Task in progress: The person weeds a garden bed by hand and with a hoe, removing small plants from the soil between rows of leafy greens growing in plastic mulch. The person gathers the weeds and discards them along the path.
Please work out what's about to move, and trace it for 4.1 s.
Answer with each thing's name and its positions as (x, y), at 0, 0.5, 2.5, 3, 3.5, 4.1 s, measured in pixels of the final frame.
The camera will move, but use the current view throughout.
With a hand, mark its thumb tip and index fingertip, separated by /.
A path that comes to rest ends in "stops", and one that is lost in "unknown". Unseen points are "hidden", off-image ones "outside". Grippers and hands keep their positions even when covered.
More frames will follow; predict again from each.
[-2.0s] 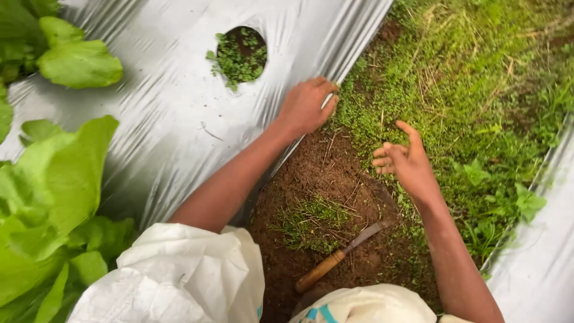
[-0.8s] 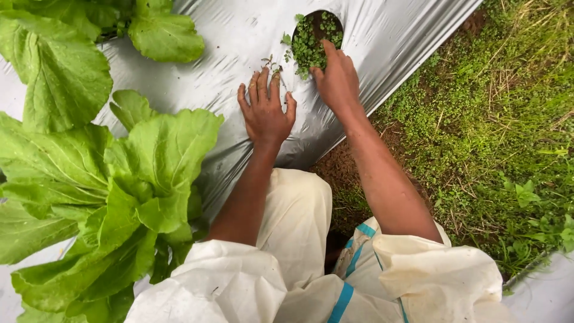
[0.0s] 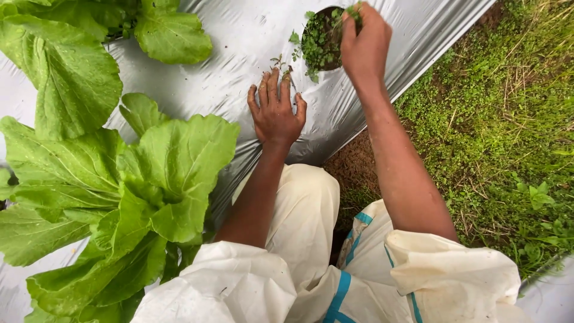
clump of small round-leaved weeds: (350, 16) (310, 48) hidden hidden hidden hidden
left hand: (297, 94)/(286, 78) (297, 96)/(287, 79) (306, 75)/(291, 67) (322, 45)/(319, 33) (305, 46)/(305, 45) (321, 40)/(323, 48)
right hand: (347, 17)/(340, 24) (302, 62)/(317, 35) (379, 198)/(370, 173) (341, 180)/(337, 167) (335, 168)/(333, 158) (339, 166)/(336, 155)

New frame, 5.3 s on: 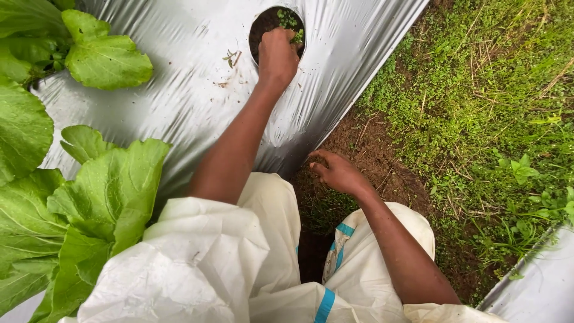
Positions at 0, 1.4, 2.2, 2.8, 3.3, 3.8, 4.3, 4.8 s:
small bunch of green weed seedlings: (291, 27) (287, 17) (362, 177) hidden hidden hidden hidden hidden
pinch of tiny weeds with soil: hidden hidden hidden hidden hidden (291, 46) (275, 33) (277, 44)
left hand: (286, 51)/(293, 55) (275, 43)/(270, 32) (346, 180)/(348, 182) (335, 223)/(336, 229) (291, 61)/(285, 40) (279, 45)/(284, 48) (260, 37)/(266, 36) (260, 41)/(277, 41)
right hand: (311, 165)/(309, 157) (309, 164)/(308, 154) (418, 131)/(412, 130) (412, 130)/(404, 131) (391, 127)/(383, 122) (372, 122)/(364, 118) stops

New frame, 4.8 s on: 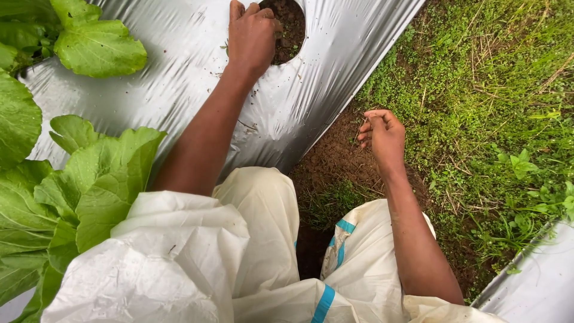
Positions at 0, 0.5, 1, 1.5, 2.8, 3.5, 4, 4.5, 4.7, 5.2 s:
pinch of tiny weeds with soil: (279, 34) (290, 46) (293, 49) (289, 11) hidden hidden hidden hidden hidden hidden
small loose weed sprig: (232, 45) (232, 45) (232, 45) (232, 45) (232, 45) (232, 45) (232, 45) (232, 45) (232, 45) (248, 37)
left hand: (261, 31)/(279, 32) (285, 55)/(294, 34) (293, 50)/(301, 43) (282, 10)/(280, 28) (341, 177)/(345, 185) (355, 159)/(352, 167) (350, 162)/(349, 165) (311, 167)/(311, 166) (339, 172)/(338, 169) (355, 164)/(353, 158)
right hand: (374, 118)/(365, 114) (375, 118)/(366, 114) (375, 118)/(366, 114) (382, 119)/(372, 115) (416, 124)/(406, 121) (276, 53)/(272, 34) (282, 57)/(285, 60) (271, 38)/(267, 33) (243, 34)/(256, 44) (252, 38)/(263, 47)

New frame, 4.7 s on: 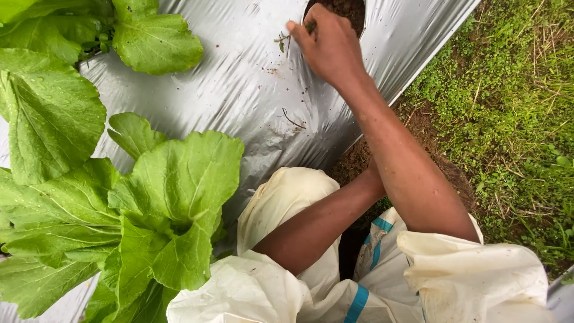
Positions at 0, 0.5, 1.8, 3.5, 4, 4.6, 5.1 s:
sickle-shaped hoe with wooden handle: hidden hidden (421, 234) (450, 231) (537, 282) outside (512, 317)
small loose weed sprig: (282, 40) (298, 32) hidden hidden hidden hidden hidden
handful of grassy weeds: hidden hidden hidden hidden hidden (573, 233) (541, 241)
left hand: (374, 171)/(372, 167) (394, 164)/(391, 156) (393, 170)/(385, 149) unknown
right hand: (291, 28)/(304, 38) (297, 31)/(310, 41) (438, 227)/(437, 220) (450, 230)/(436, 226) (521, 272)/(534, 268) outside (494, 307)/(496, 314)

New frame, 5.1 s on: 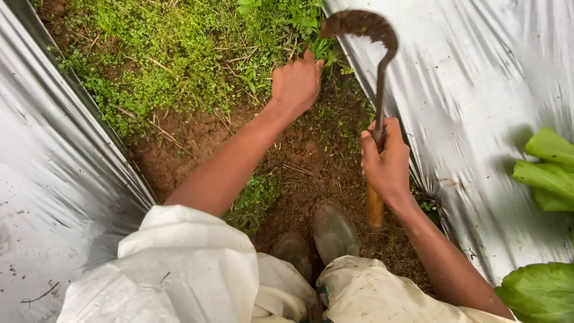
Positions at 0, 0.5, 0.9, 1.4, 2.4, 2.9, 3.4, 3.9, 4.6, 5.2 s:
sickle-shaped hoe with wooden handle: (379, 121) (374, 127) (401, 113) (391, 114) (388, 125) (397, 121) (393, 113) (393, 111) (373, 110) (369, 110)
handful of grassy weeds: (323, 51) (323, 58) (326, 56) (330, 53) (328, 60) (326, 65) (303, 71) (316, 53) (310, 70) (302, 88)
left hand: (323, 64)/(308, 68) (310, 66)/(310, 80) (354, 64)/(340, 22) (308, 66)/(309, 65) (305, 72)/(309, 76) (301, 74)/(305, 77) (288, 80)/(284, 80) (294, 54)/(297, 47) (284, 75)/(295, 71) (280, 93)/(289, 87)
right hand: (363, 134)/(370, 136) (362, 138)/(362, 135) (381, 126)/(388, 116) (375, 131)/(379, 122) (375, 135)/(378, 127) (380, 133)/(385, 124) (376, 121)/(380, 109) (376, 120)/(380, 109) (360, 121)/(362, 112) (355, 120)/(356, 109)

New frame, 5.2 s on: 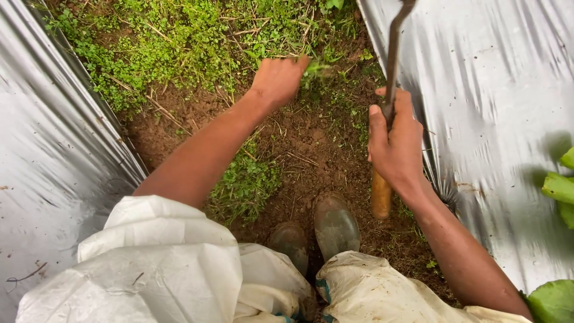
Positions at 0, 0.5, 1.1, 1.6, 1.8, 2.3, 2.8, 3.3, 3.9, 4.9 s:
sickle-shaped hoe with wooden handle: (389, 100) (392, 93) (364, 104) (370, 110) (372, 99) (407, 104) (470, 80) (487, 65) stops
handful of grassy weeds: (314, 70) (312, 48) (314, 66) (316, 69) (316, 75) (316, 108) (327, 86) (327, 86) (306, 102) (276, 142)
left hand: (290, 73)/(299, 67) (293, 50)/(286, 42) (292, 69)/(297, 68) (285, 75)/(295, 76) (290, 78)/(298, 80) (299, 113)/(290, 114) (326, 97)/(316, 52) (309, 75)/(314, 69) (285, 91)/(298, 87) (336, 64)/(324, 78)
right hand: (372, 111)/(374, 99) (375, 98)/(378, 80) (353, 115)/(354, 105) (360, 118)/(359, 111) (358, 109)/(359, 97) (395, 110)/(394, 95) (452, 72)/(455, 61) (475, 60)/(472, 47) (474, 62)/(470, 52) (470, 62)/(467, 53)

